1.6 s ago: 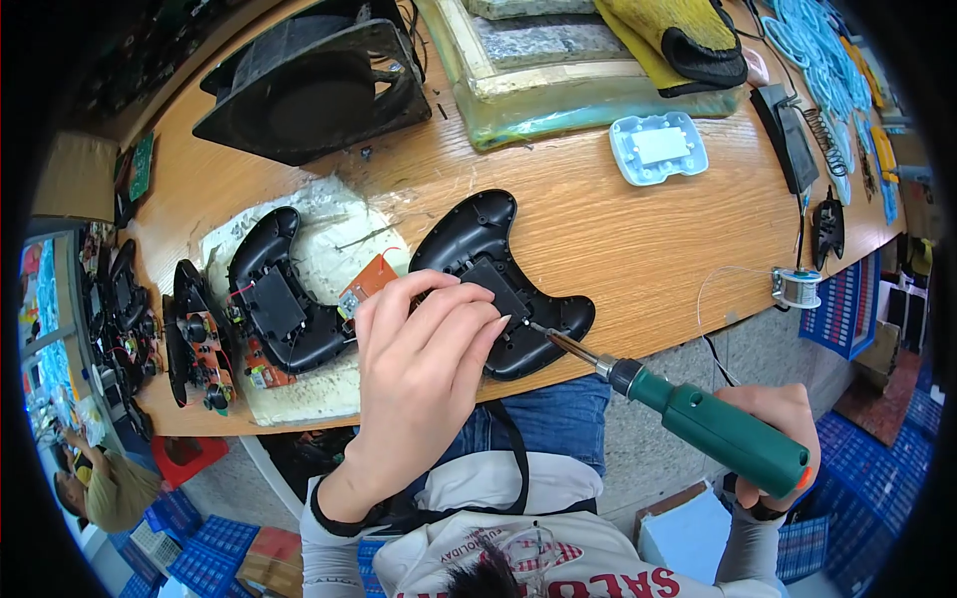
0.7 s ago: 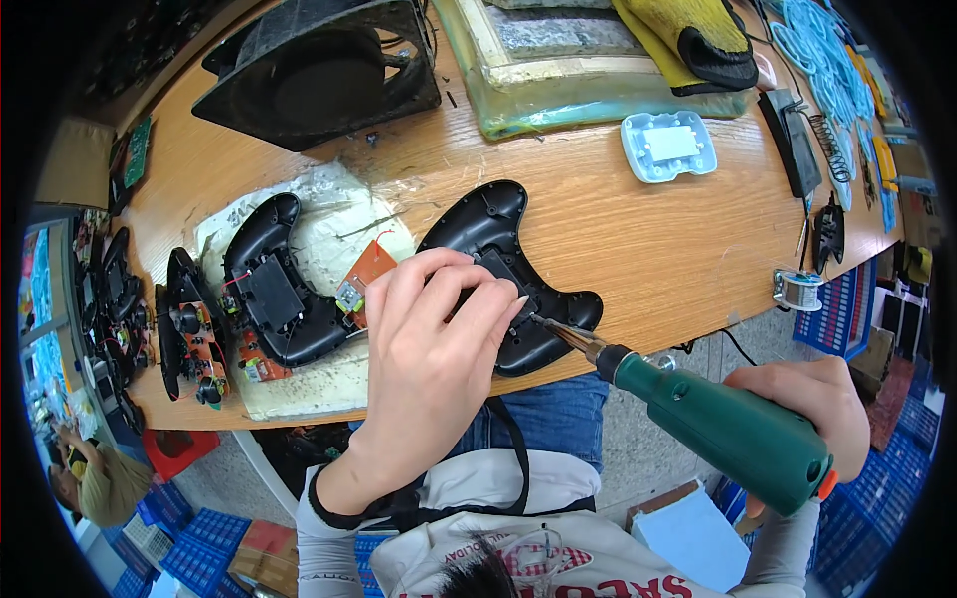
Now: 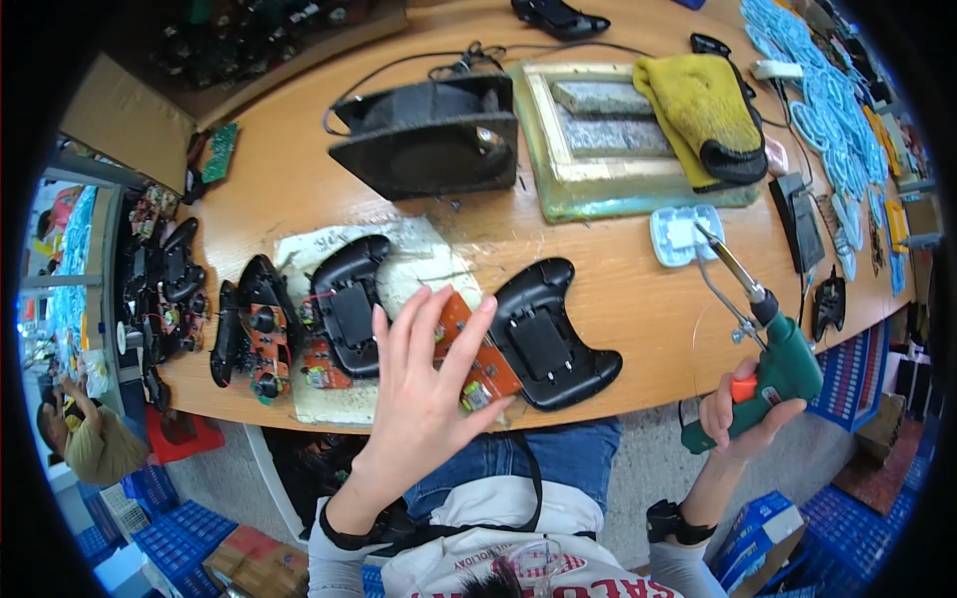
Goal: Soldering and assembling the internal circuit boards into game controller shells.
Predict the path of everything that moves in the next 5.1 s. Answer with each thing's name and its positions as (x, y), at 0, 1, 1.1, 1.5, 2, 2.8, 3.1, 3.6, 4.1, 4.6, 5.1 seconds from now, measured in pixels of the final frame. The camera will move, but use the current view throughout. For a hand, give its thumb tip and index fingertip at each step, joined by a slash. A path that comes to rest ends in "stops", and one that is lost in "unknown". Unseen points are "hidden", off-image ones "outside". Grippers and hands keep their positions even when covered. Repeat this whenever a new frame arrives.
green soldering gun: (785, 363) (777, 344) (776, 341) (775, 330) (777, 337) (772, 343) (774, 334) (777, 328) (779, 328) (778, 333) (778, 342)
black controller shell: (546, 339) (546, 339) (546, 339) (546, 339) (554, 341) (642, 27) stops
orange circuit board: (473, 356) (154, 208) (156, 209) (148, 209) stops
black controller shell: (179, 262) (179, 262) (179, 262) (179, 262) (179, 262) (179, 262) (179, 262) (188, 266) (165, 263) (91, 302) (477, 337)
orange circuit board: hidden (188, 324) (188, 324) (188, 324) (188, 324) (188, 324) (188, 324) (188, 324) (188, 310) (151, 287) (585, 440)
left hand: (494, 406)/(485, 306) (152, 222)/(112, 224) (160, 214)/(122, 203) (130, 233)/(105, 221) (516, 421)/(533, 402) outside (148, 254)/(134, 229) (184, 256)/(161, 233) (150, 255)/(156, 247) (67, 295)/(75, 274) (429, 261)/(441, 231)
right hand: (807, 412)/(741, 369) (786, 365)/(746, 328) (790, 374)/(745, 335) (787, 368)/(743, 328) (786, 369)/(742, 337) (779, 375)/(740, 339) (779, 363)/(742, 330) (783, 354)/(748, 320) (783, 352)/(750, 316) (784, 360)/(749, 324) (786, 375)/(741, 337)

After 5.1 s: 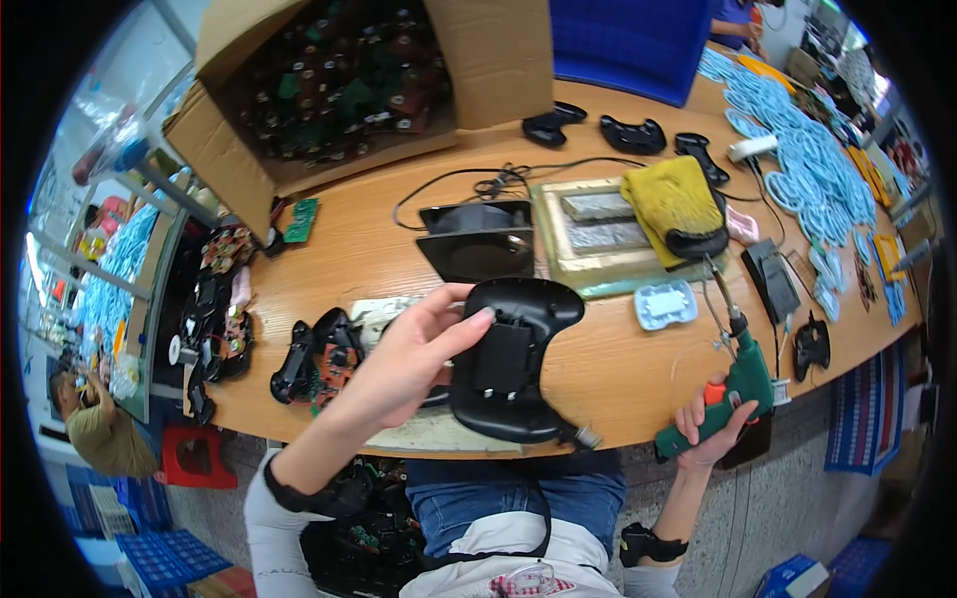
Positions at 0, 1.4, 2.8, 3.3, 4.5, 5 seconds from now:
green soldering gun: (748, 377) (756, 400) (706, 405) (672, 420) (667, 417) (662, 412)
black controller shell: (505, 359) (557, 368) stops
orange circuit board: (577, 435) (611, 406) (513, 411) stops
left hand: (480, 310)/(486, 297) (621, 401)/(613, 392) (486, 361)/(483, 355) (505, 366)/(501, 361) (531, 348)/(527, 343) (532, 348)/(530, 341)
right hand: (759, 403)/(715, 379) (768, 431)/(721, 399) (729, 445)/(665, 413) (671, 462)/(648, 428) (664, 466)/(663, 418) (660, 458)/(657, 414)

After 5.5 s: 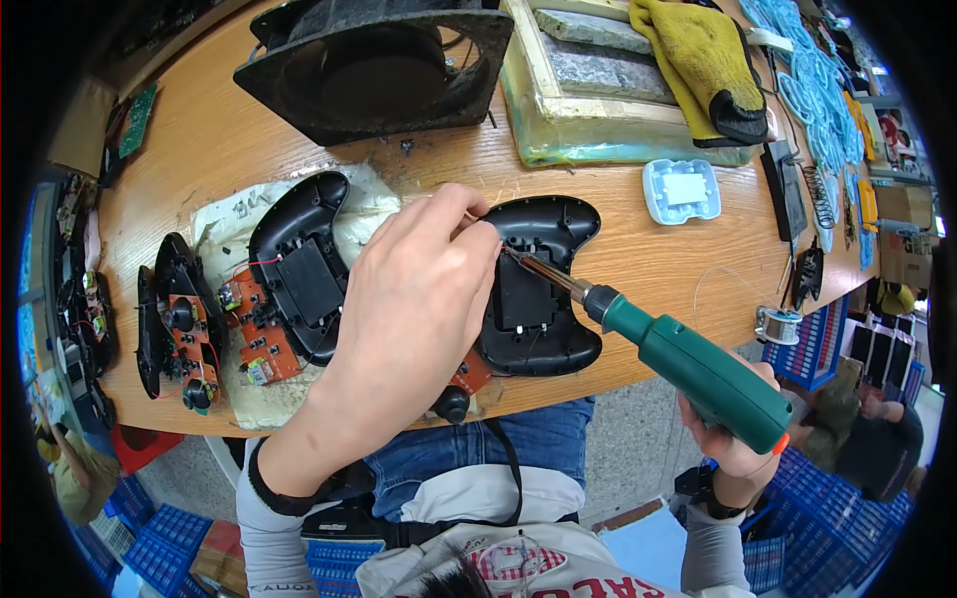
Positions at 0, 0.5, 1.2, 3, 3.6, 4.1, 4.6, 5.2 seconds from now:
green soldering gun: (697, 369) (691, 393) (778, 292) (763, 281) (754, 274) (753, 275) (758, 273) (761, 290)
black controller shell: (529, 289) (529, 289) (529, 289) (539, 285) (156, 256) (175, 223) stops
orange circuit board: (464, 378) (464, 378) (464, 378) (464, 378) (223, 285) (233, 253) stops
black controller shell: hidden hidden hidden hidden (57, 363) (96, 317) hidden (492, 256)
left hand: (485, 254)/(481, 242) (482, 253)/(481, 243) (482, 261)/(475, 252) (525, 362)/(600, 231) (180, 284)/(87, 269) (112, 324)/(95, 299) unknown
right hand: (690, 433)/(679, 372) (653, 479)/(690, 377) (794, 333)/(735, 294) (773, 319)/(724, 290) (758, 302)/(718, 273) (756, 298)/(719, 273) (759, 301)/(724, 279) (764, 323)/(720, 293)

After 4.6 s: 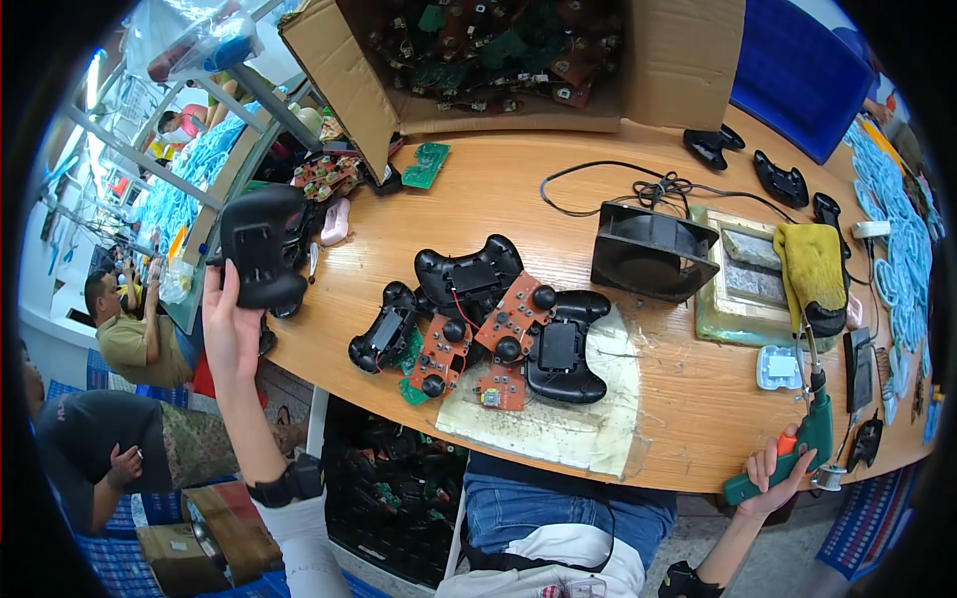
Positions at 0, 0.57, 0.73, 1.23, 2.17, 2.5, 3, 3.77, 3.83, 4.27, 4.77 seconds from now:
green soldering gun: (815, 429) (814, 439) (814, 439) (812, 440) (814, 439) (814, 437) (814, 436) (788, 488) (784, 493) (771, 487) (769, 472)
black controller shell: (265, 247) (649, 388) (649, 388) (649, 388) (690, 387) (676, 408) (689, 407) stops
orange circuit board: hidden (698, 423) (698, 423) (706, 423) (702, 415) (632, 393) (653, 402) (659, 421) stops
left hand: (235, 267)/(238, 246) (625, 444)/(666, 438) (624, 430)/(660, 410) (679, 422)/(691, 378) (667, 402)/(680, 376) (606, 373)/(613, 349) (646, 391)/(662, 367) (665, 377)/(667, 371) (666, 379)/(667, 373) (665, 387)/(670, 378) unknown
right hand: (813, 451)/(791, 432) (811, 465)/(785, 439) (812, 467)/(786, 440) (812, 466)/(784, 439) (813, 465)/(785, 437) (812, 462)/(784, 438) (813, 464)/(784, 438) (778, 518)/(760, 487) (761, 523)/(755, 493) (744, 522)/(749, 503) (746, 510)/(757, 478)

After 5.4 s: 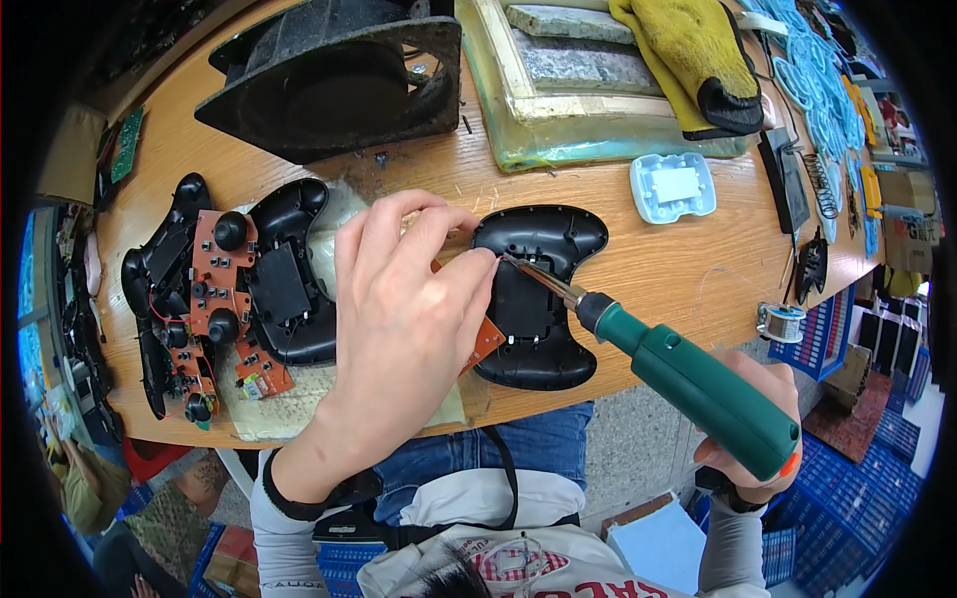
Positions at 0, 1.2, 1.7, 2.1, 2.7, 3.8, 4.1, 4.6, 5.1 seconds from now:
green soldering gun: (697, 387) (760, 284) (760, 281) (750, 274) (750, 261) stops
black controller shell: (532, 299) (532, 299) (532, 299) (423, 407) (175, 230) stops
pair of orange-green circuit boards: hidden hidden hidden hidden hidden hidden (55, 290) (117, 250) (115, 248)
black controller shell: hidden hidden hidden hidden (56, 299) (56, 299) (56, 299) (56, 299) (70, 270)
left hand: (476, 276)/(478, 261) (475, 271)/(475, 259) (512, 387)/(589, 237) (460, 503)/(420, 276) (130, 278)/(110, 243) unknown
right hand: (666, 462)/(690, 374) (780, 317)/(717, 295) (778, 318)/(717, 295) (767, 309)/(716, 286) (763, 294)/(723, 271) (770, 294)/(723, 283) (770, 299)/(721, 291) (770, 296)/(731, 264) (772, 295)/(732, 261)

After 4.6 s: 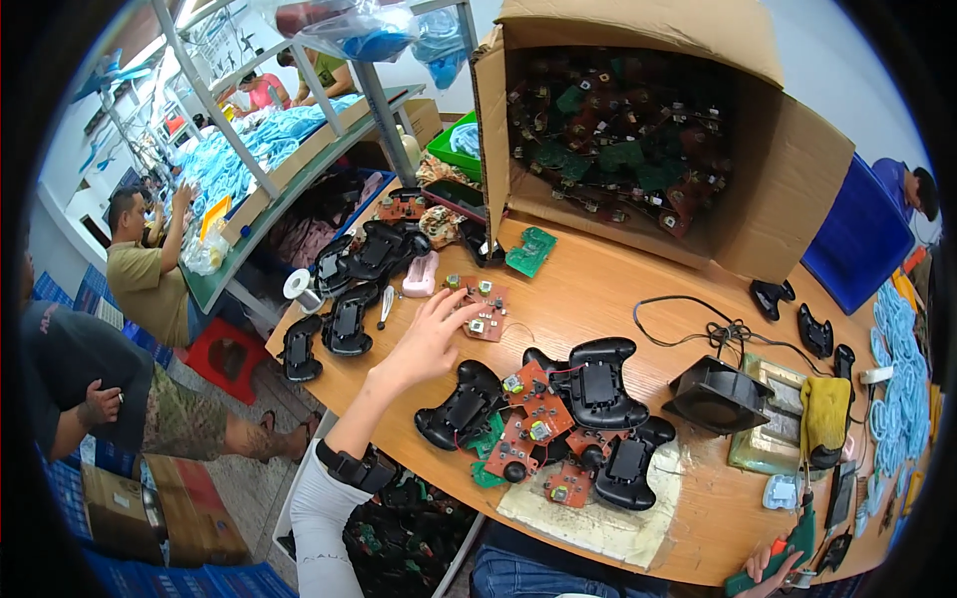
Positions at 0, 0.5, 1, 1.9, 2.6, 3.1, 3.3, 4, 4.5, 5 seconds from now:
green soldering gun: (801, 535) (801, 538) (798, 548) (798, 542) (792, 555) (739, 494) (737, 497) (748, 508) stops
black controller shell: (598, 384) (598, 384) (598, 384) (598, 384) (598, 384) (598, 384) (598, 384) (598, 384) (583, 365) (571, 359)
black controller shell: (631, 463) (631, 463) (631, 463) (631, 463) (631, 463) (631, 463) (631, 463) (622, 456) (613, 451) (608, 446)
orange circuit board: (401, 208) (401, 208) (403, 210) (401, 231) hidden hidden hidden hidden hidden hidden
left hand: (454, 342)/(477, 310) (408, 266)/(384, 247) (400, 213)/(384, 218) (385, 218)/(386, 217) (364, 247)/(362, 229) (470, 423)/(478, 394) (474, 442)/(480, 408) (537, 415)/(518, 355) (550, 421)/(535, 342) (539, 431)/(534, 361)
right hand: (801, 553)/(788, 535) (802, 553)/(790, 534) (795, 560)/(782, 546) (798, 559)/(788, 542) (774, 563)/(781, 539) (730, 533)/(768, 489) (727, 538)/(768, 490) (624, 457)/(660, 425) (635, 431)/(610, 412) (630, 426)/(614, 405)

